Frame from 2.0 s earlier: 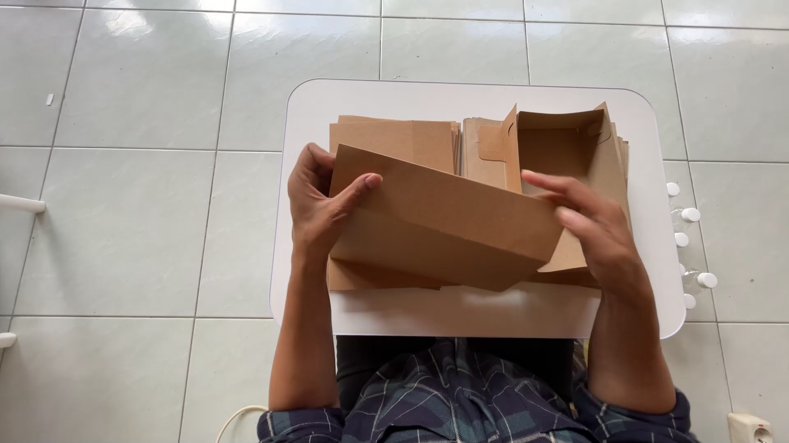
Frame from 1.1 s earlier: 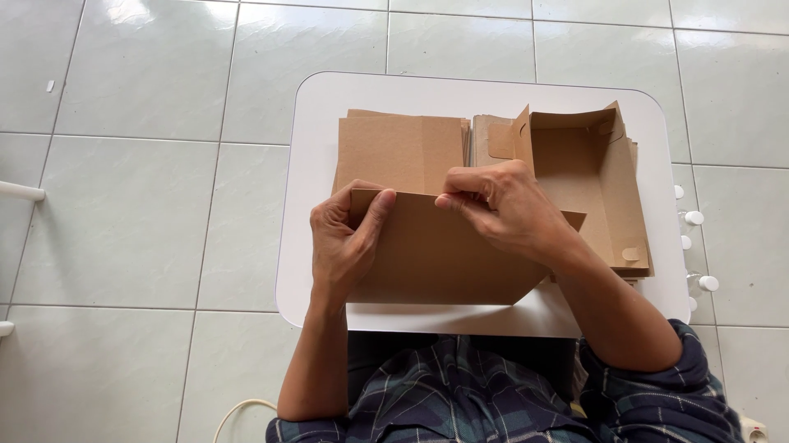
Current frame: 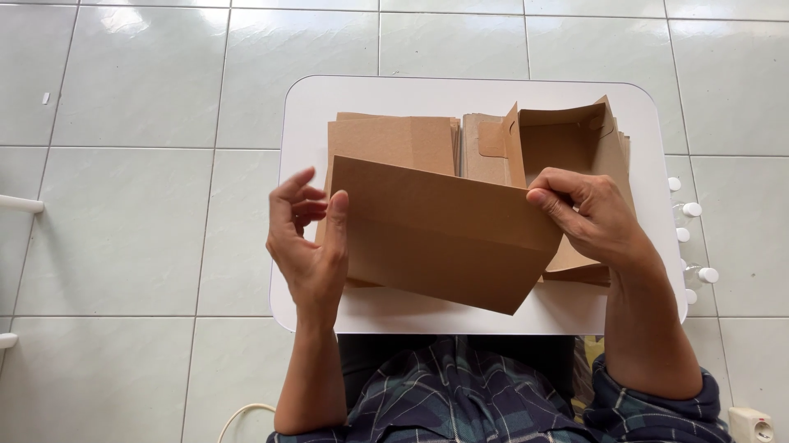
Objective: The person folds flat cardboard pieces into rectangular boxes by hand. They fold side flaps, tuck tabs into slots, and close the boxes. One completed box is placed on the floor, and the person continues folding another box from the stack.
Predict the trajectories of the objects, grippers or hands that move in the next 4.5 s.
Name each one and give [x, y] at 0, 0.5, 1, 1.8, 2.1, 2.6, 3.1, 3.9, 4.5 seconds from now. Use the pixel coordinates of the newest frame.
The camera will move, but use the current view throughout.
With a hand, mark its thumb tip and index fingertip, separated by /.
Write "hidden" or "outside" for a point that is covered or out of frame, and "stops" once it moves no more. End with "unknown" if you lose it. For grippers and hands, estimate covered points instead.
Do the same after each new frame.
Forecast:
brown cardboard box sleeve: [438, 234] [431, 230] [426, 233] [407, 257] [421, 265] [425, 256] [410, 248] [408, 267] [397, 243]
left hand: [344, 194]/[311, 175] [340, 216]/[345, 234] [334, 217]/[319, 243] [346, 212]/[363, 228] [363, 204]/[352, 246] [347, 186]/[331, 231] [319, 179]/[298, 227] [349, 186]/[328, 231] [295, 182]/[310, 198]
right hand: [535, 187]/[538, 215] [518, 195]/[511, 184] [470, 213]/[466, 211] [376, 208]/[392, 227] [403, 222]/[434, 237] [492, 241]/[503, 247] [531, 248]/[535, 256] [394, 206]/[409, 224] [507, 221]/[502, 242]

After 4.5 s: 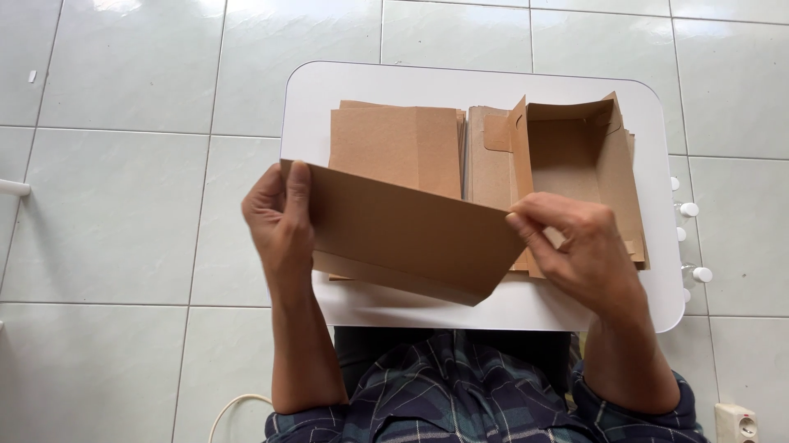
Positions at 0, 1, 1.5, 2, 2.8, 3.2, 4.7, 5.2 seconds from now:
brown cardboard box sleeve: [401, 234] [440, 208] [423, 226] [441, 212] [492, 221] [460, 208] [440, 207] [417, 193]
left hand: [297, 169]/[312, 186] [315, 159]/[317, 193] [332, 144]/[338, 168] [374, 116]/[361, 75] [449, 105]/[450, 124] [401, 95]/[402, 117] [365, 129]/[377, 120] [390, 136]/[394, 146]
right hand: [513, 213]/[507, 234] [555, 218]/[544, 233] [470, 239]/[457, 219] [456, 223]/[462, 223] [477, 148]/[526, 180] [521, 233]/[552, 261] [480, 196]/[474, 191] [421, 156]/[434, 179]

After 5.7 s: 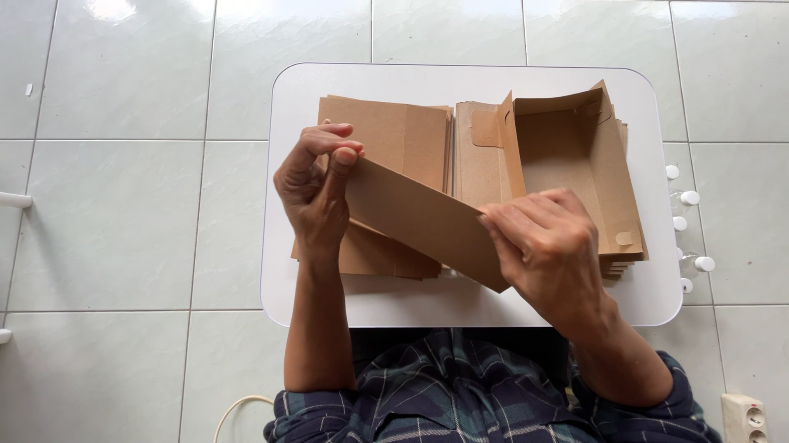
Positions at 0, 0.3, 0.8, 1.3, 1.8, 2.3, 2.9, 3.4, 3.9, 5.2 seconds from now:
brown cardboard box sleeve: [432, 224] [416, 227] [399, 221] [399, 202] [402, 183] [398, 186] [418, 185] [406, 193] [406, 180] [399, 181]
open brown cardboard tray: [570, 172] [570, 172] [570, 172] [570, 172] [570, 172] [570, 172] [570, 172] [571, 182] [601, 218] [573, 214]
left hand: [346, 147]/[354, 155] [306, 156]/[315, 164] [263, 215]/[276, 167] [294, 185]/[279, 141] [286, 210]/[266, 169] [319, 189]/[301, 167] [447, 232]/[383, 129] [461, 264]/[471, 141] [466, 248]/[466, 130] [457, 252]/[463, 139]
right hand: [488, 214]/[495, 230] [527, 238]/[515, 229] [537, 265]/[494, 212] [494, 244]/[496, 191] [472, 249]/[468, 231] [477, 245]/[470, 219] [553, 215]/[613, 168] [649, 211]/[638, 188] [683, 190]/[657, 178] [612, 174]/[593, 139]

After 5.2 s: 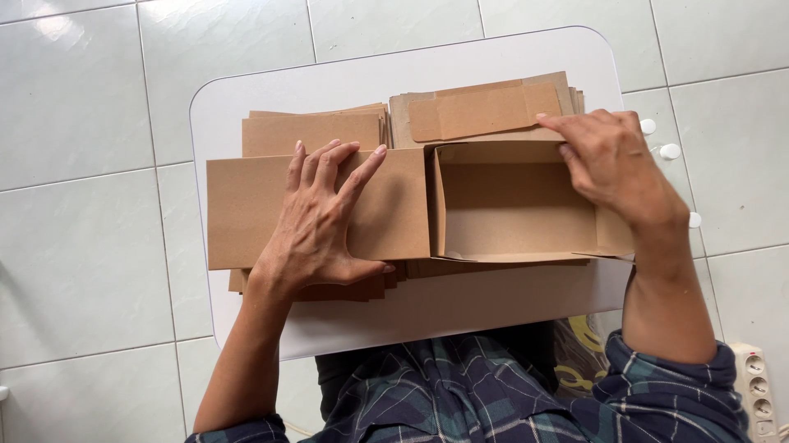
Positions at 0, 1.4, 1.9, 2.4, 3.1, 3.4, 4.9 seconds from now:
left hand: [397, 270]/[380, 150] [412, 285]/[434, 203] [405, 279]/[429, 210] [418, 276]/[434, 204] [425, 280]/[423, 204] [412, 279]/[422, 202] [422, 276]/[427, 201]
right hand: [565, 152]/[539, 117] [501, 149]/[476, 147] [510, 145]/[486, 139] [500, 149]/[478, 146] [496, 146]/[469, 127] [462, 310]/[465, 245] [497, 251]/[472, 248]

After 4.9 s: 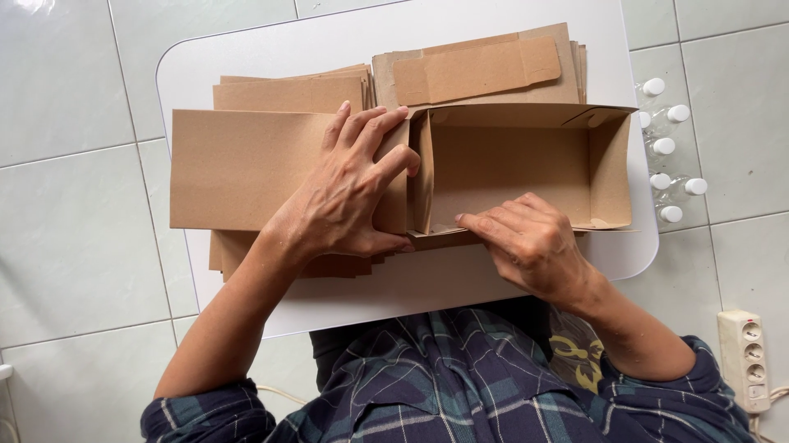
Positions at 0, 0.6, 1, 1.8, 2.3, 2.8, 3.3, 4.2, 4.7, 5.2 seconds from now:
brown cardboard box sleeve: [290, 171] [307, 170] [306, 171] [306, 171] [306, 172] [307, 169] [311, 167] [308, 161] [307, 160] [295, 165]
open brown cardboard tray: [520, 170] [536, 175] [537, 173] [526, 197] [526, 190] [534, 179] [536, 178] [527, 175] [519, 173] [523, 164]
left hand: [409, 249]/[412, 168] [422, 252]/[427, 173] [418, 244]/[426, 171] [430, 249]/[428, 170] [422, 247]/[426, 173] [432, 244]/[428, 162] [443, 236]/[428, 155] [432, 235]/[420, 151] [447, 264]/[425, 162] [408, 250]/[422, 167]
right hand: [488, 221]/[462, 218] [451, 225]/[429, 215] [443, 224]/[437, 216] [431, 236]/[435, 224] [488, 173]/[490, 130] [459, 118]/[446, 113] [461, 116]/[441, 111] [453, 112]/[427, 114] [427, 114]/[437, 125] [441, 189]/[441, 167]

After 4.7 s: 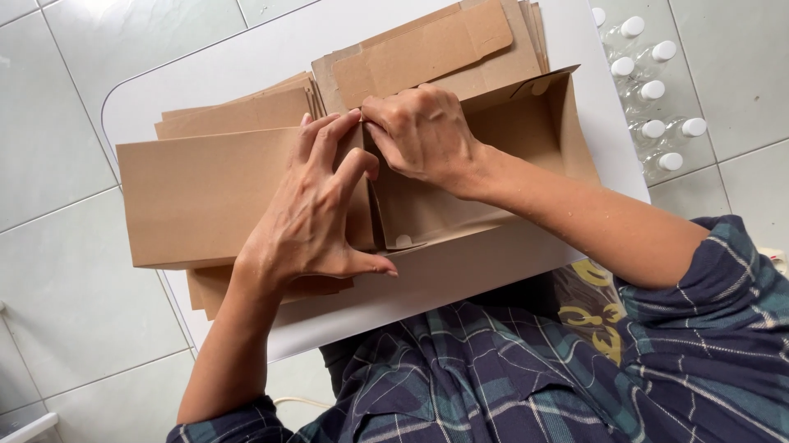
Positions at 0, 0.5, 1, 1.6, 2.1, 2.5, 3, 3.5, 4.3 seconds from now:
brown cardboard box sleeve: [247, 196] [245, 198] [243, 195] [243, 195] [251, 198] [240, 198] [234, 201] stops
open brown cardboard tray: [478, 162] [472, 159] [469, 158] [478, 153] [479, 179] [479, 179] [470, 166] [436, 164] [409, 169]
left hand: [407, 278]/[369, 175] [378, 262]/[370, 178] [372, 257]/[370, 195] [364, 252]/[365, 211] [388, 255]/[395, 140] [73, 244]/[3, 164] [44, 225]/[104, 146] [39, 239]/[108, 159] [43, 267]/[101, 164]
right hand: [371, 118]/[384, 127] [393, 198]/[386, 177] [394, 232]/[406, 241] [395, 225]/[413, 240] [408, 254]/[418, 222] [652, 178]/[624, 113] [599, 142]/[548, 81] [550, 149]/[515, 76] [473, 198]/[450, 91]

